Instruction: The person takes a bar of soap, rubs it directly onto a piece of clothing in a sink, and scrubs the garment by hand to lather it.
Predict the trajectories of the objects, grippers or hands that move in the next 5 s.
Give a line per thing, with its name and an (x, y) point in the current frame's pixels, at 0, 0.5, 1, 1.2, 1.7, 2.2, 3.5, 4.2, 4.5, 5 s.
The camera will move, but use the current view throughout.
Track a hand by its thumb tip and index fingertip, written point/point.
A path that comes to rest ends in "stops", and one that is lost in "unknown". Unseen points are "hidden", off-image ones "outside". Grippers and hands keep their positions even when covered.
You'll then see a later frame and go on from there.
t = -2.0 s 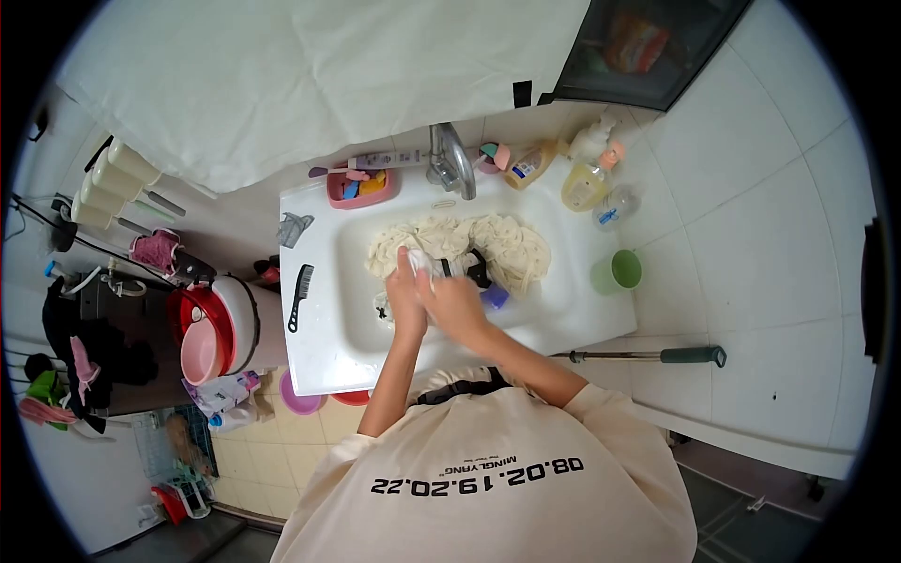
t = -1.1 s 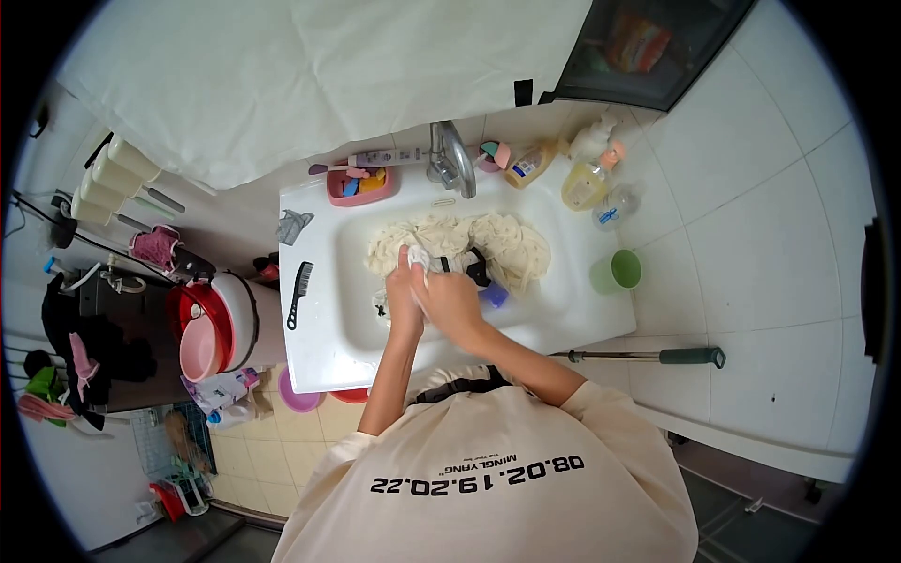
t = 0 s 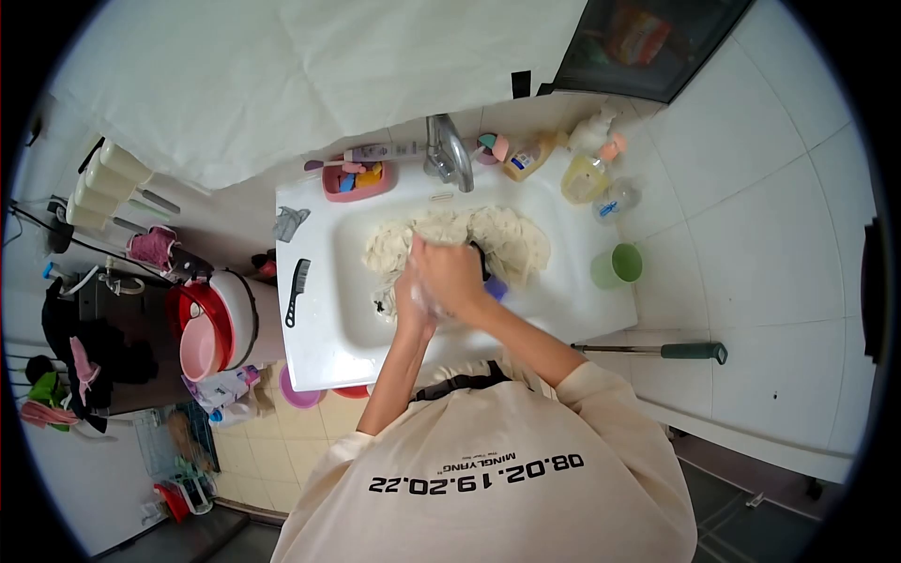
white garment with cartoon print: (427, 298) (415, 260) (413, 286) (412, 286) (436, 271) (430, 281) (416, 284) (425, 258) (438, 270) (427, 270)
left hand: (406, 252)/(430, 254) (398, 248)/(414, 248) (398, 246)/(421, 249) (399, 248)/(428, 259) (399, 246)/(419, 258) (409, 244)/(428, 275) (398, 246)/(427, 263) (410, 245)/(428, 270) (399, 244)/(415, 248) (378, 242)/(385, 244)
right hand: (420, 264)/(426, 266) (400, 259)/(417, 279) (414, 254)/(422, 256) (412, 254)/(425, 262) (438, 221)/(438, 234) (425, 237)/(433, 262) (418, 245)/(431, 266) (418, 252)/(430, 275) (443, 214)/(448, 230) (456, 246)/(443, 244)

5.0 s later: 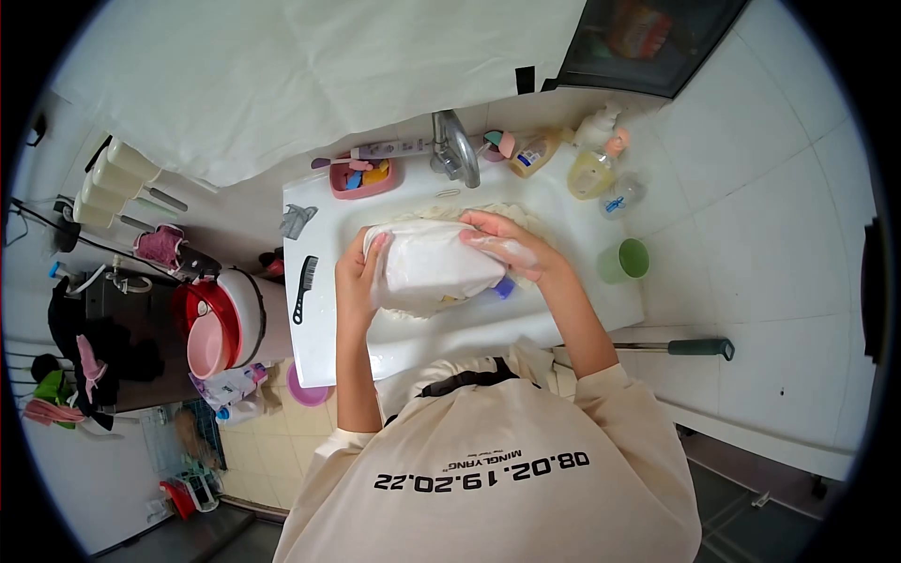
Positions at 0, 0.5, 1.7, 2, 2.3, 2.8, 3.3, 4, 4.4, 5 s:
white garment with cartoon print: (434, 265) (432, 269) (437, 279) (445, 282) (444, 285) (438, 282) (426, 259) (431, 282) (425, 258) (428, 273)
left hand: (384, 237)/(392, 239) (384, 230)/(399, 233) (417, 244)/(436, 248) (420, 244)/(435, 243) (421, 244)/(436, 246) (416, 244)/(438, 247) (411, 244)/(433, 243) (409, 246)/(432, 259) (405, 243)/(432, 251) (395, 241)/(414, 254)
right hand: (462, 240)/(449, 238) (448, 261)/(438, 256) (419, 247)/(440, 266) (430, 246)/(446, 264) (432, 247)/(448, 258) (427, 245)/(449, 262) (421, 260)/(442, 271) (421, 250)/(445, 262) (415, 260)/(440, 275) (421, 260)/(432, 274)

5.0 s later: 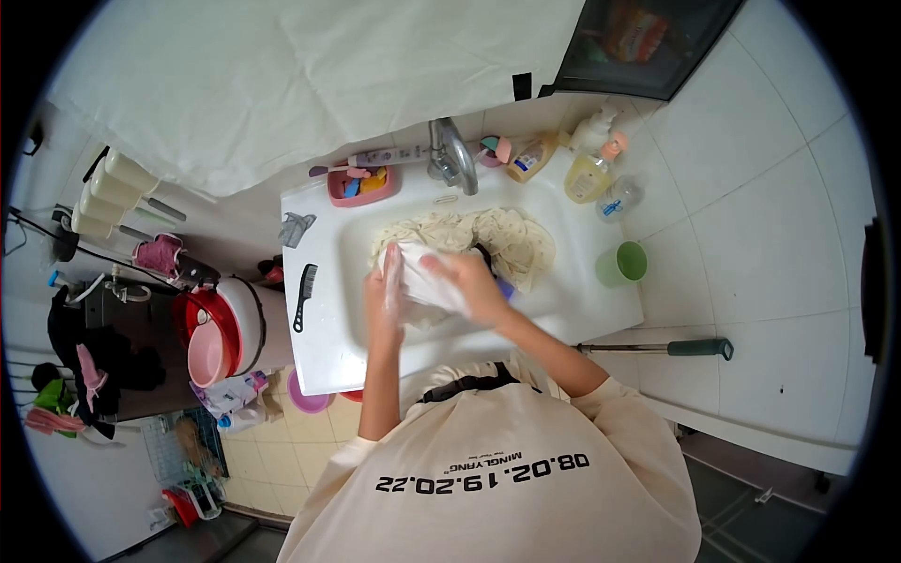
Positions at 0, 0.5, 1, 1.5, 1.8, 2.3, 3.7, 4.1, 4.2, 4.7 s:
white garment with cartoon print: (428, 281) (433, 290) (421, 288) (440, 269) (437, 265) (418, 255) (413, 265) (425, 293) (427, 296) (443, 297)
left hand: (395, 250)/(414, 262) (408, 252)/(431, 264) (404, 252)/(424, 247) (398, 281)/(393, 292) (375, 265)/(378, 273) (340, 244)/(342, 241) (333, 210)/(344, 215) (398, 281)/(402, 287) (404, 288)/(404, 291) (404, 277)/(399, 276)
right hand: (421, 268)/(432, 282) (420, 260)/(433, 267) (415, 259)/(432, 263) (492, 203)/(475, 215) (494, 212)/(485, 214) (488, 241)/(470, 216) (449, 231)/(457, 227) (445, 271)/(450, 263) (448, 287)/(456, 279) (418, 275)/(416, 264)

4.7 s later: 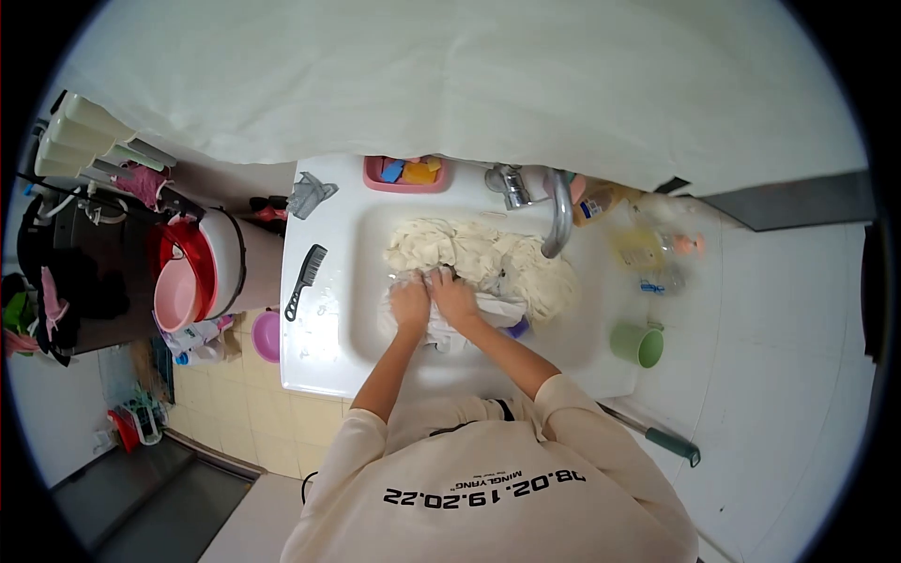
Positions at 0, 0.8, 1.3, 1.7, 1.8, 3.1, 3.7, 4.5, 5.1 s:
white garment with cartoon print: (458, 318) (469, 304) (464, 306) (467, 305) (468, 306) (459, 308) (462, 314) (479, 317) (454, 318)
left hand: (421, 284)/(416, 280) (423, 257)/(421, 259) (418, 276)/(414, 271) (421, 279)/(417, 278) (417, 278)/(412, 278) (429, 268)/(426, 262) (409, 290)/(421, 281) (426, 304)/(443, 295) (435, 298)/(452, 297)
right hand: (438, 287)/(438, 274) (432, 284)/(436, 263) (434, 288)/(437, 284) (426, 277)/(431, 278) (427, 279)/(433, 283) (446, 280)/(448, 269) (485, 289)/(484, 280) (438, 326)/(441, 315) (424, 364)/(417, 351)

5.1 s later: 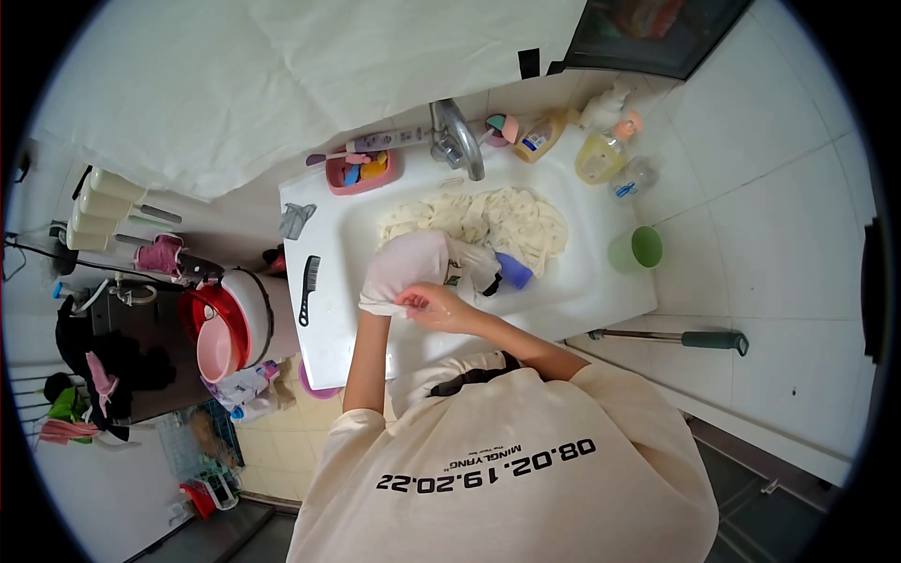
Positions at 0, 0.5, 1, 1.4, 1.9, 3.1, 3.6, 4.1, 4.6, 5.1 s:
white garment with cartoon print: (421, 266) (425, 274) (430, 276) (426, 280) (422, 280) (425, 263) (425, 261) (414, 286) stops
purple soap bar: (514, 270) (514, 270) (494, 259) (476, 248) (440, 242) (411, 295) (406, 294) (422, 260) (419, 268) (431, 263)
left hand: (399, 254)/(415, 249) (414, 252)/(429, 246) (435, 271)/(442, 251) (444, 270)/(449, 245) (406, 244)/(435, 235) (395, 254)/(421, 240) (391, 263)/(413, 252) (397, 252)/(423, 247) stops
right hand: (407, 314)/(398, 304) (482, 275)/(482, 267) (504, 270)/(510, 255) (472, 261)/(477, 259) (431, 253)/(441, 222) (410, 299)/(413, 261) (400, 307)/(401, 267) (416, 268)/(428, 235) (417, 273)/(430, 244) (420, 271)/(432, 243)

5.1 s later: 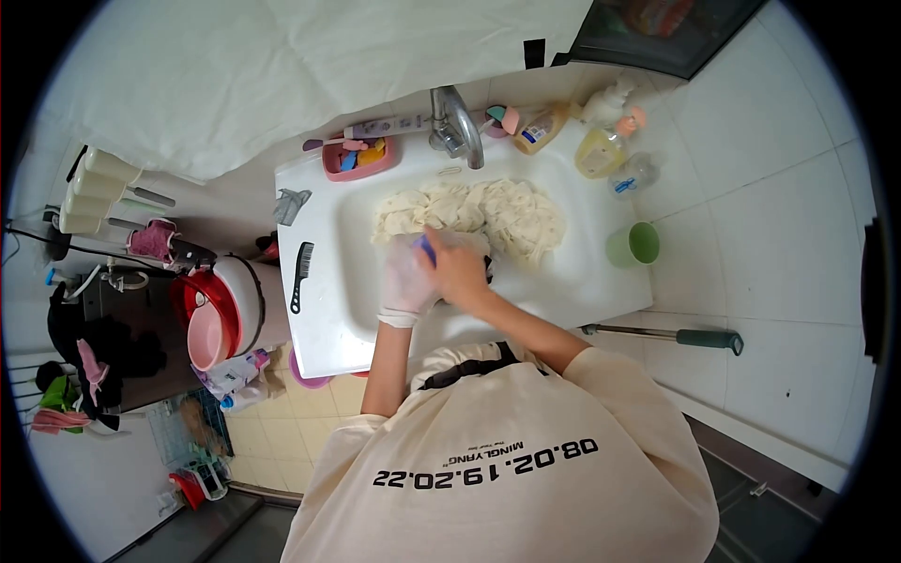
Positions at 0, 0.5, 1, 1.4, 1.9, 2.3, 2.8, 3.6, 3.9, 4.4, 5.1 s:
white garment with cartoon print: (411, 274) (406, 280) (420, 281) (415, 280) (394, 273) (396, 268) (451, 262) (419, 253) (415, 257) (379, 264) (436, 270)
purple soap bar: (427, 251) (417, 255) (433, 256) (455, 256) (422, 210) (423, 217) (552, 216) (511, 203) (500, 206) (488, 203) (449, 236)
left hand: (394, 239)/(425, 235) (396, 247)/(416, 238) (429, 255)/(442, 256) (430, 269)/(430, 256) (419, 268)/(431, 252) (422, 266)/(436, 260) (412, 231)/(410, 224) (522, 490)/(502, 553) (486, 468)/(466, 483) (438, 289)/(436, 273) (407, 250)/(421, 256)
right hand: (416, 258)/(429, 231) (414, 260)/(428, 231) (427, 256)/(445, 251) (464, 262)/(473, 251) (451, 217)/(441, 202) (426, 235)/(419, 234) (535, 279)/(519, 239) (508, 237)/(499, 221) (496, 240)/(487, 225) (482, 244)/(476, 229) (451, 246)/(454, 238)

